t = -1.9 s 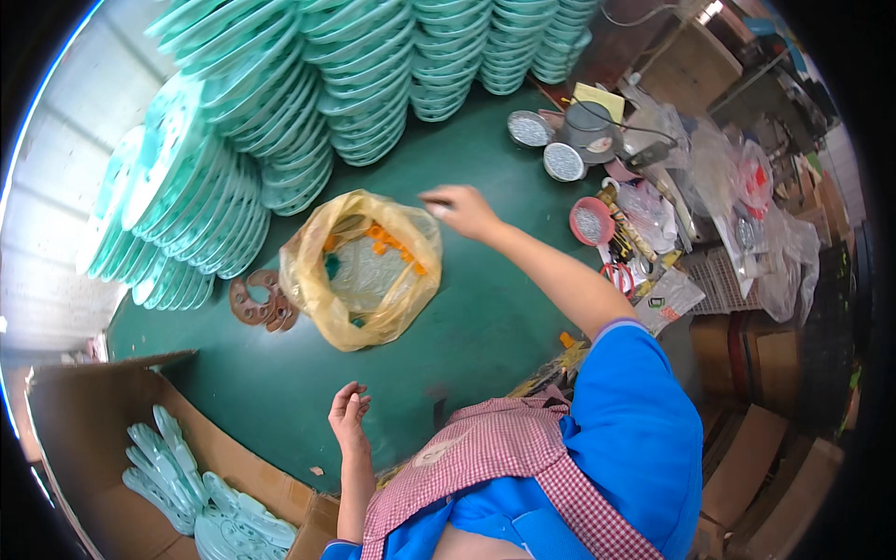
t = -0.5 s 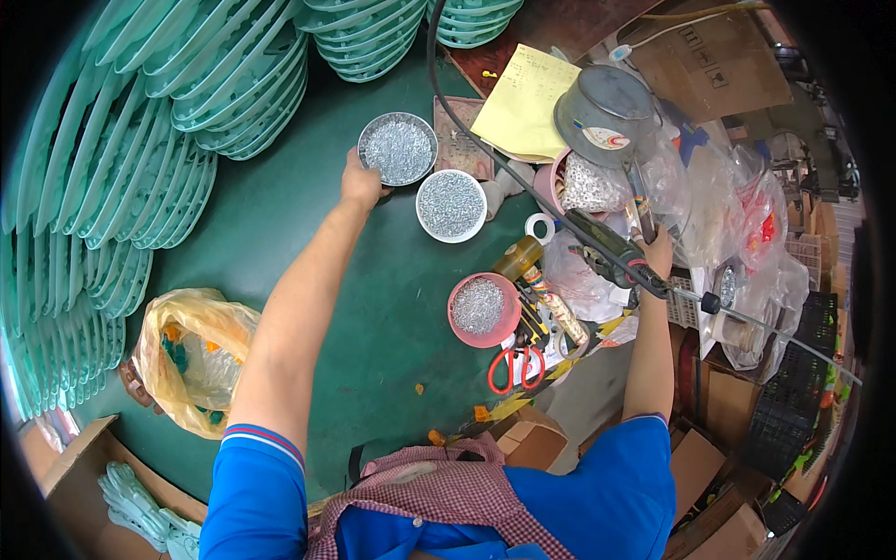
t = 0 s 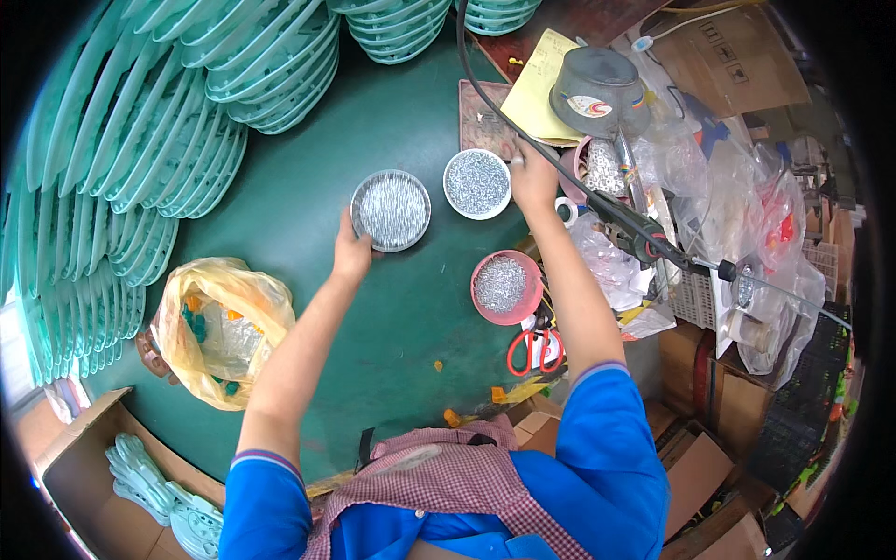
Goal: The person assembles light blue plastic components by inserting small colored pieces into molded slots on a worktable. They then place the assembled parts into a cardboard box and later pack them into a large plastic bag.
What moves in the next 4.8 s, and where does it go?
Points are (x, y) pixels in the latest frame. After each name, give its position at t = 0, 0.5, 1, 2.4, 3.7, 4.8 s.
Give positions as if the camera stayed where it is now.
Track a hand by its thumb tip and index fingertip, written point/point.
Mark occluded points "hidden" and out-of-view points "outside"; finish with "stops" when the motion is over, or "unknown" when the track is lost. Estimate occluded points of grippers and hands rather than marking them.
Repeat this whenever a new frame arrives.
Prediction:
metal bowl of screws: (391, 210) (373, 314) (374, 317) (380, 328) (379, 323) (392, 387)
yellow paper pad: (540, 90) (541, 68) (540, 59) (785, 255) (737, 170) hidden
pink rectangular tray: (486, 118) (486, 118) (486, 118) (486, 118) (370, 177) (422, 296)
handful of orange plastic pieces: (454, 417) (454, 417) (454, 417) (454, 417) (454, 417) (453, 372)
left hand: (367, 235)/(355, 203) (356, 342)/(340, 306) (355, 344)/(345, 305) (407, 387)/(412, 367) (347, 336)/(342, 306) (370, 444)/(366, 431)
right hand: (518, 155)/(519, 146) (532, 127)/(532, 109) (544, 104)/(543, 99) (745, 270)/(746, 263) (368, 205)/(362, 144) (445, 365)/(446, 349)

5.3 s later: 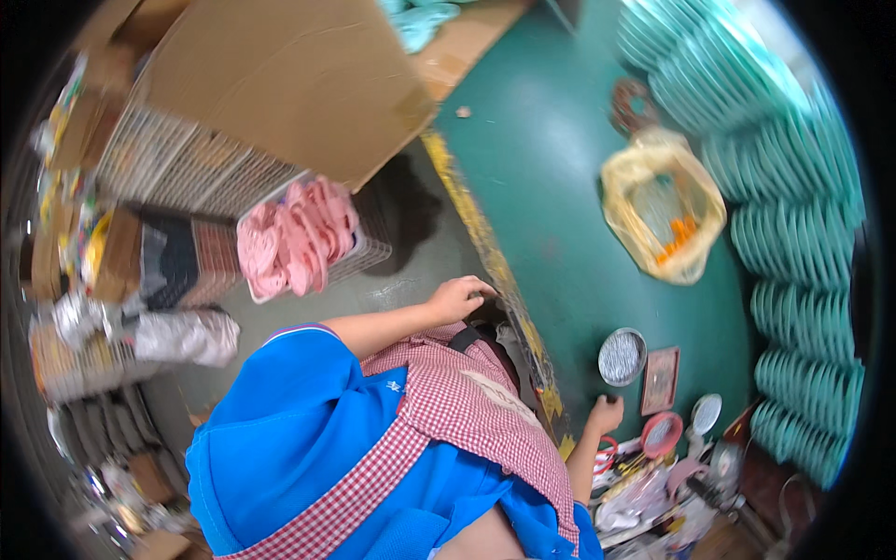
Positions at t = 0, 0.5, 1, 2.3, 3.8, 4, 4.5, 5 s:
handful of orange plastic pieces: (528, 357) (413, 292) (211, 288) (144, 314) hidden hidden hidden hidden
large cardboard box: (322, 77) (322, 77) (322, 77) (322, 77) (322, 77) (322, 77) outside outside
left hand: (479, 300)/(491, 291) (304, 328)/(305, 318) (307, 417)/(309, 414) (227, 391)/(234, 391) (232, 317)/(233, 309) (258, 252)/(261, 236) (377, 21)/outside (374, 10)/(346, 8)
right hand: (605, 397)/(613, 398) (426, 267)/(415, 257) (213, 266)/(208, 274) (144, 316)/(143, 315) (390, 222)/(403, 205) (417, 217)/(421, 207) (475, 264)/(479, 257) (495, 195)/(496, 189)

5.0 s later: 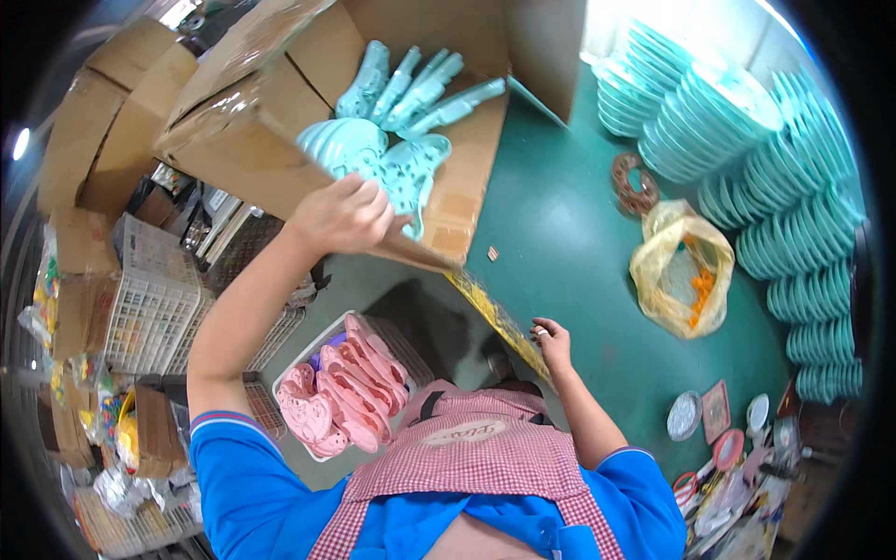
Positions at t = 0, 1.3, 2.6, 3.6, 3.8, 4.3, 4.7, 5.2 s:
large cardboard box: (385, 126) outside outside outside outside outside outside outside
left hand: (400, 213)/(368, 218) outside outside (465, 508)/(462, 507) (468, 497)/(465, 500) (452, 513)/(459, 509) (426, 514)/(432, 517) (425, 490)/(432, 502)
right hand: (536, 326)/(533, 319) (494, 425)/(475, 389) (384, 548)/(378, 540) outside outside outside outside outside

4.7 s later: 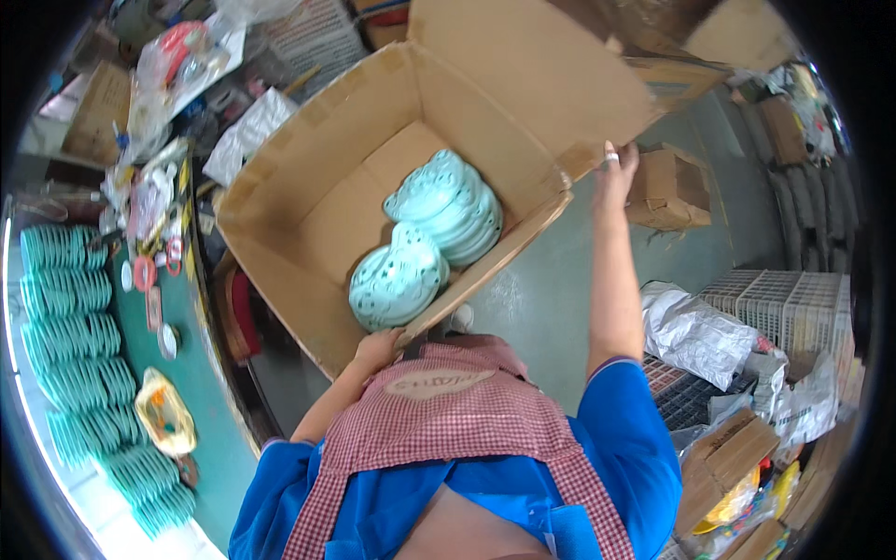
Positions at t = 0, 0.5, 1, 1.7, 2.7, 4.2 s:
large cardboard box: (399, 203) (395, 225) (380, 233) (391, 223) stops
left hand: (400, 349)/(403, 333) (388, 379)/(393, 355) (408, 355)/(409, 340) (401, 291)/(388, 268) (390, 309)/(383, 304) (709, 186)/(705, 183)
right hand: (611, 148)/(623, 142) (570, 176)/(582, 173) (512, 255)/(513, 229) (522, 411)/(528, 405) (520, 388)/(522, 380) (694, 331)/(691, 329)

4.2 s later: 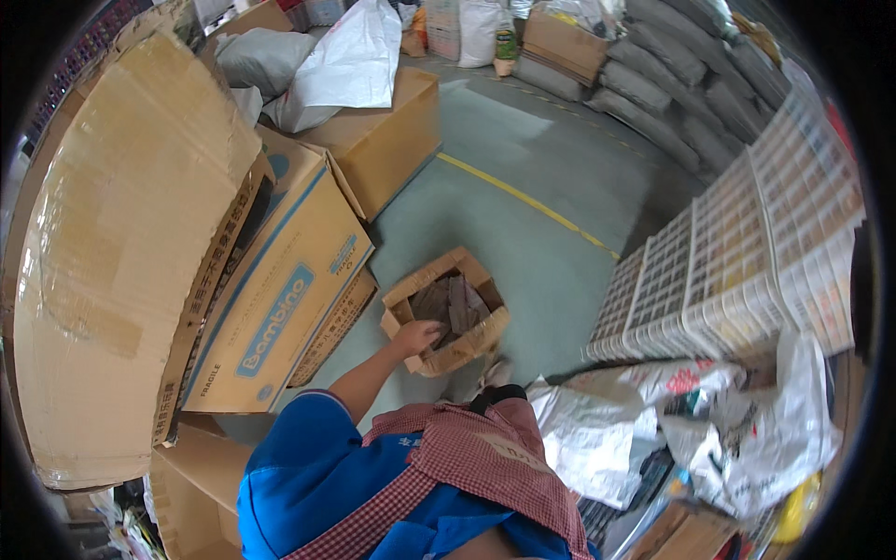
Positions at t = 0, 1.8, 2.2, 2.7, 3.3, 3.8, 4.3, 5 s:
left hand: (429, 338)/(430, 328) (454, 112)/(452, 115) (407, 68)/(403, 71) (358, 53)/(355, 55) (341, 45)/(338, 49) (323, 25)/(319, 28) (335, 4)/(334, 5) outside
right hand: (549, 465)/(547, 462) (547, 94)/(545, 93) (465, 52)/(460, 53) (464, 63)/(463, 65) (342, 36)/(338, 39) (399, 32)/(401, 35) (393, 24)/(394, 25) outside

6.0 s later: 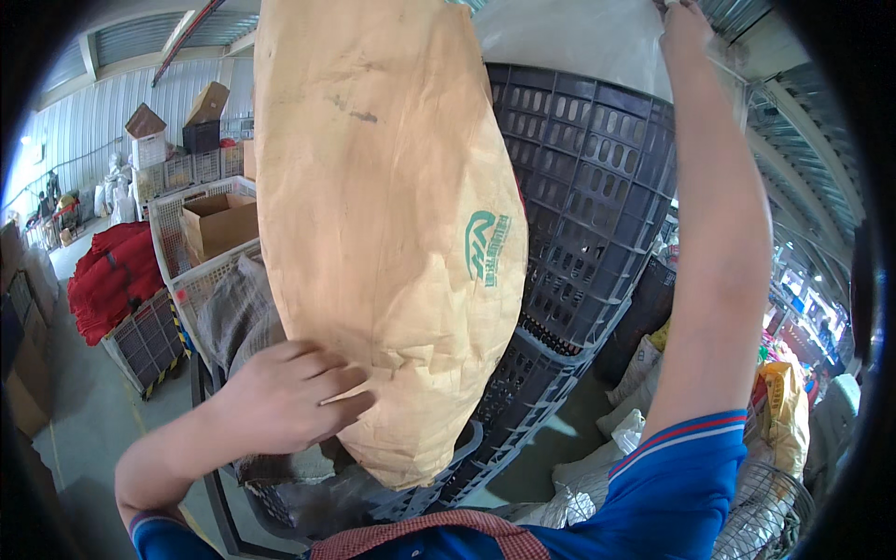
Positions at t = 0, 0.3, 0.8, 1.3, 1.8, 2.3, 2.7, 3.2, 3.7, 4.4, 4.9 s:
large clear plastic bag: (581, 39) (624, 33) (638, 76) (641, 33) outside (554, 20) (536, 41) (554, 28) (624, 30) (597, 32) (460, 22)
left hand: (346, 409)/(369, 392) (557, 27)/outside (559, 20)/(551, 21) (711, 103)/(698, 100) (677, 178)/(660, 158) (592, 113)/(596, 108) (487, 89)/(456, 80) (518, 92)/(501, 68) (548, 83)/(523, 56) outside (248, 81)/(247, 56)
right hand: outside (702, 17)/(694, 8) (691, 160)/(701, 158) (712, 166)/(712, 156) (660, 24)/(655, 16) outside (558, 33)/(586, 1) outside unknown

